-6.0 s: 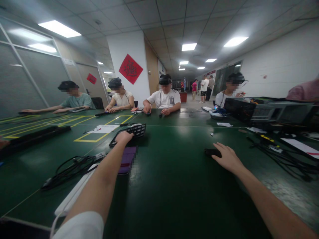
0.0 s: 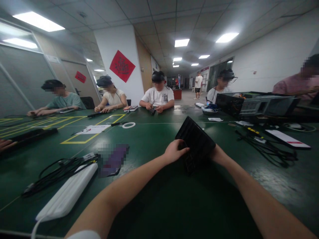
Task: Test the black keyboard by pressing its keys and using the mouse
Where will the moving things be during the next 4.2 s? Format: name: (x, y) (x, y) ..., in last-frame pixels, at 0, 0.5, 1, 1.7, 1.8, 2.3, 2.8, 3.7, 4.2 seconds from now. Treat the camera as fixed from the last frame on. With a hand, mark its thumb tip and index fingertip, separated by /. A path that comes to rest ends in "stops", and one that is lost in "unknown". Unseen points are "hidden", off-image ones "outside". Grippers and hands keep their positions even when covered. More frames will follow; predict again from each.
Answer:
left hand: (189, 149)/(184, 142) (190, 152)/(186, 145) (176, 143)/(176, 139) (180, 141)/(180, 144) (182, 141)/(181, 145) (186, 147)/(184, 147) (187, 148)/(185, 148) (179, 141)/(179, 142) (194, 156)/(187, 146)

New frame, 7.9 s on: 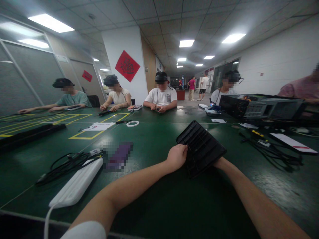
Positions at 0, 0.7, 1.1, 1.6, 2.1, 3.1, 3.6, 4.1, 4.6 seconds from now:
black keyboard: (201, 148) (201, 148) (200, 148) (201, 148) (177, 137) (134, 132) (161, 121) (193, 141) (202, 149)
black mouse: hidden hidden hidden hidden (215, 144) (228, 148) (214, 141) (207, 147) hidden
left hand: (187, 149)/(188, 152) (186, 149)/(188, 149) (180, 141)/(180, 142) (195, 161)/(190, 143) (175, 141)/(169, 140) (136, 132)/(131, 131) (158, 124)/(154, 127) (190, 146)/(186, 143) (193, 153)/(189, 147)
right hand: (202, 148)/(200, 146) (201, 147)/(199, 145) (199, 147)/(196, 144) (201, 148)/(200, 145) (216, 149)/(213, 141) (228, 150)/(228, 145) (214, 144)/(213, 137) (200, 150)/(194, 142) unknown

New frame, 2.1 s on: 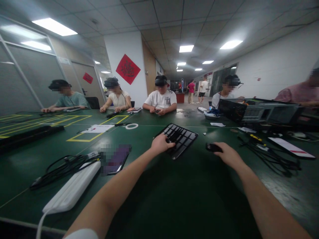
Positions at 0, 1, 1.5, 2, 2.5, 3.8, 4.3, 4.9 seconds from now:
black keyboard: (176, 139) (133, 134) (160, 124) (192, 144) (201, 152) hidden (200, 152) (200, 152)
black mouse: (214, 147) (227, 152) (213, 144) (206, 150) hidden hidden hidden hidden
left hand: (174, 144)/(168, 142) (135, 134)/(130, 133) (158, 126)/(153, 130) (189, 149)/(185, 146) (192, 156)/(188, 150) (188, 152)/(187, 151) (187, 152)/(185, 154) (184, 153)/(187, 152)
right hand: (215, 152)/(212, 144) (227, 154)/(227, 148) (213, 147)/(212, 140) (199, 154)/(194, 145) unknown

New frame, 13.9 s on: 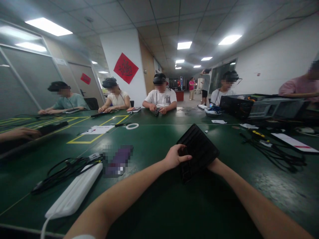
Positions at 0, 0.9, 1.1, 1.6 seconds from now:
left hand: (191, 158)/(187, 147) (179, 152)/(184, 149) (179, 154)/(184, 151) (182, 157)/(184, 158)
right hand: (197, 146)/(189, 148) (198, 151)/(192, 151) (199, 152)/(194, 151) (199, 153)/(195, 150)

